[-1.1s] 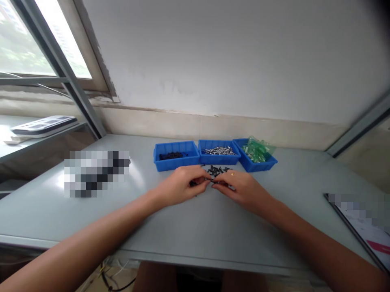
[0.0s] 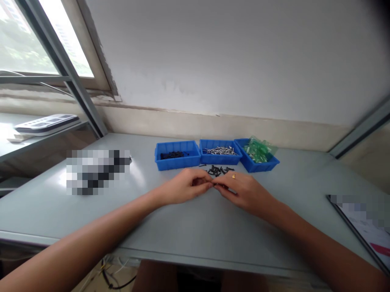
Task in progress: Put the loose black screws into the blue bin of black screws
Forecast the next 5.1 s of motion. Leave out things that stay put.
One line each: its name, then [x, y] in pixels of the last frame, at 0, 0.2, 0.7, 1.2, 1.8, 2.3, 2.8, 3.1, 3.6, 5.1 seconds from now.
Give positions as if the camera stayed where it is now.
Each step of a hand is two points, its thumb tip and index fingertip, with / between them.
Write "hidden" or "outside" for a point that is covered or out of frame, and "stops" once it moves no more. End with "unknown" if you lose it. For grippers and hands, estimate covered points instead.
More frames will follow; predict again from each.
small bunch of black screws: hidden hidden hidden hidden hidden hidden hidden [202, 178] [212, 180] [212, 183]
left hand: [211, 185]/[212, 190] [214, 187]/[214, 186] [211, 183]/[212, 183] [186, 154]/[186, 153] [202, 185]/[205, 182] [201, 181]/[202, 177] [196, 180]/[198, 181] [201, 179]/[202, 181] [210, 185]/[212, 184] [208, 187]/[210, 188]

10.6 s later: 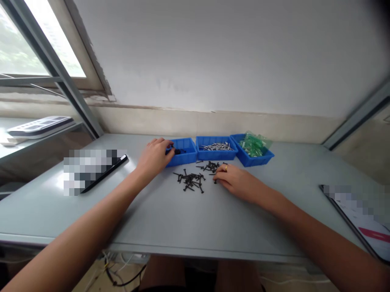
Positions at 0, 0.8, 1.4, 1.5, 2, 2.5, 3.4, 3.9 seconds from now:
left hand: [175, 149]/[174, 148] [207, 187]/[207, 185] [207, 182]/[211, 182] [206, 182]/[209, 183] [205, 189]/[203, 190] [203, 190]/[205, 191] [206, 184]/[207, 186] [205, 186]/[207, 188]
right hand: [222, 181]/[214, 184] [213, 184]/[210, 185] [213, 183]/[210, 183] [212, 184]/[211, 186] [215, 187]/[202, 186] [215, 188]/[208, 186] [216, 185]/[213, 185] [215, 185]/[213, 184]

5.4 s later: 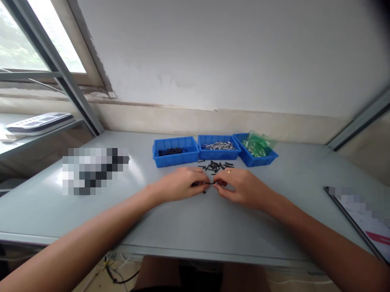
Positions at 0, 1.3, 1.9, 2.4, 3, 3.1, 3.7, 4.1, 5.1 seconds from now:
left hand: [206, 188]/[209, 189] [206, 187]/[208, 188] [206, 187]/[208, 188] [206, 186]/[207, 187] [211, 192]/[207, 196] [211, 189]/[207, 194] [195, 162]/[198, 156] [205, 186]/[208, 186] [207, 182]/[209, 184]
right hand: [218, 186]/[216, 187] [218, 186]/[216, 187] [219, 187]/[217, 188] [218, 187]/[217, 188] [216, 188]/[213, 187] [216, 187]/[212, 183] [209, 196]/[203, 197] [216, 185]/[208, 184] [215, 184]/[215, 186]

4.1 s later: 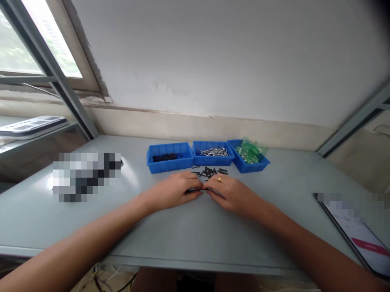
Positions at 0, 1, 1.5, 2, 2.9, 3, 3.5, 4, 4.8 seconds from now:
black screw: [204, 190] [205, 187] [206, 186] [205, 185] [206, 182] [206, 182] [206, 184] [204, 189] [201, 187]
left hand: [200, 193]/[202, 193] [201, 189]/[203, 191] [202, 188]/[204, 191] [201, 190]/[204, 191] [204, 189]/[206, 185] [205, 188]/[204, 187] [204, 187]/[206, 190] [200, 190]/[202, 191] [199, 191]/[202, 192]
right hand: [210, 192]/[203, 192] [209, 192]/[209, 193] [210, 188]/[208, 187] [209, 190]/[209, 190] [211, 180]/[208, 182] [209, 181]/[206, 183] [207, 185]/[206, 183] [208, 192]/[207, 193] [209, 195]/[207, 195]

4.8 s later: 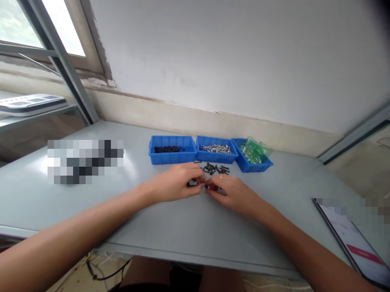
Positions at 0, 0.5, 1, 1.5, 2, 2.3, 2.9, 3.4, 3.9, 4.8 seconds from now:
black screw: hidden hidden hidden [211, 188] [200, 199] [200, 199] [200, 199] [213, 190] [208, 186] [210, 179]
left hand: [201, 187]/[203, 188] [193, 172]/[196, 169] [196, 179]/[197, 179] [205, 178]/[208, 179] [205, 179]/[206, 181] [205, 179]/[206, 180] [205, 182]/[207, 182] [183, 148]/[183, 144] [205, 190]/[205, 186] [205, 184]/[207, 184]
right hand: [210, 192]/[208, 192] [211, 191]/[207, 187] [211, 192]/[207, 191] [213, 181]/[209, 178] [214, 182]/[212, 180] [211, 186]/[211, 186] [213, 184]/[211, 184] [213, 194]/[210, 186] [216, 186]/[212, 188] [216, 186]/[211, 185]

